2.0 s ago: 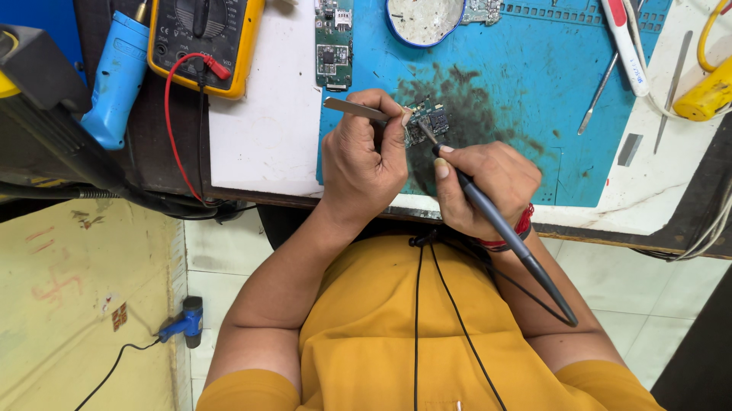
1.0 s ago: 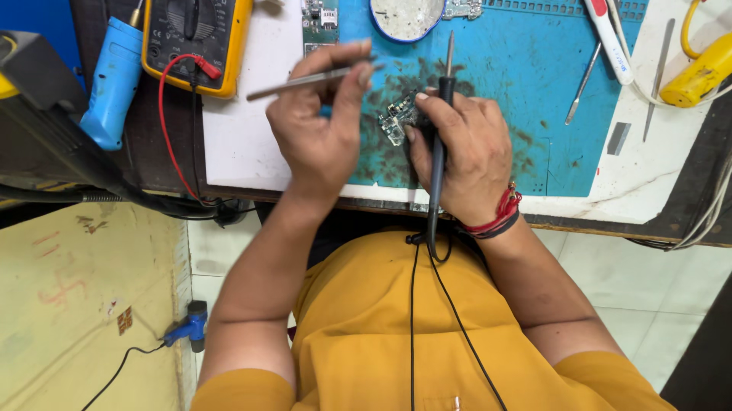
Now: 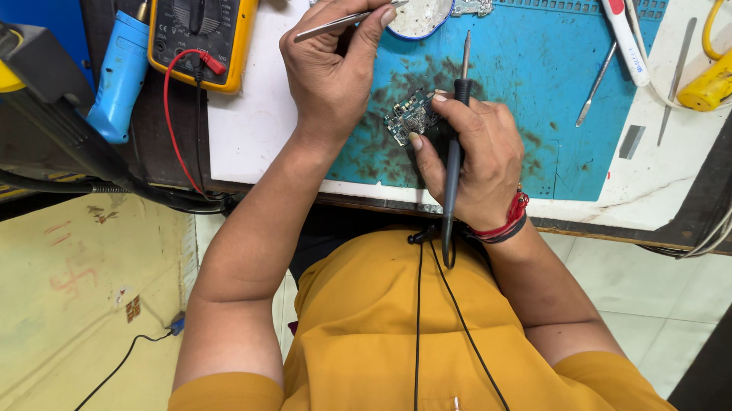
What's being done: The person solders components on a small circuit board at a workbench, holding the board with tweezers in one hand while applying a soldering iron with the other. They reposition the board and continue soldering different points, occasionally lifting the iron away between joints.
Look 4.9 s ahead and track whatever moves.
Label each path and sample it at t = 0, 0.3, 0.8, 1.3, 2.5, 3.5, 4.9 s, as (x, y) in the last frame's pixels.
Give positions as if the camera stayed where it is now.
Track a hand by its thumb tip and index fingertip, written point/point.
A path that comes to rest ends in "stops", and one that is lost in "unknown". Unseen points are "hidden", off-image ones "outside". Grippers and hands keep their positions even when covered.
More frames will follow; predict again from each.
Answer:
metal tweezers: (350, 19) (346, 19) (352, 16) (318, 52) (362, 117) stops
dark gray soldering iron: (455, 146) (463, 151) (458, 151) (487, 167) (506, 181) stops
left hand: (388, 11)/outside (386, 12)/outside (390, 10)/outside (366, 48)/(364, 32) (398, 111)/(395, 105) stops
right hand: (418, 136)/(438, 99) (420, 134)/(444, 99) (412, 139)/(439, 100) (456, 132)/(477, 106) (455, 141)/(463, 140) stops

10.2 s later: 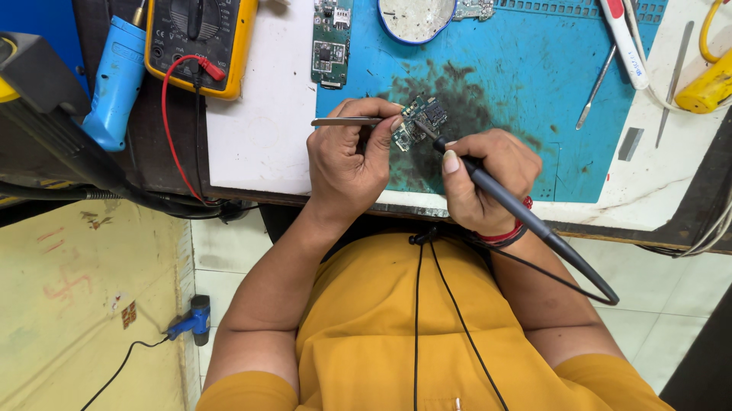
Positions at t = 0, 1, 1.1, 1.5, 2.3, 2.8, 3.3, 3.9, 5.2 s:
dark gray soldering iron: (499, 193) (502, 191) (498, 192) (501, 190) (506, 186) (448, 146) (437, 161) (504, 183) (492, 184)
right hand: (451, 147)/(457, 148) (452, 147)/(457, 147) (451, 147)/(456, 147) (453, 145)/(458, 146) (459, 141)/(466, 139) (423, 138)/(436, 98) (413, 152)/(424, 120) (454, 143)/(461, 136) (447, 145)/(453, 145)

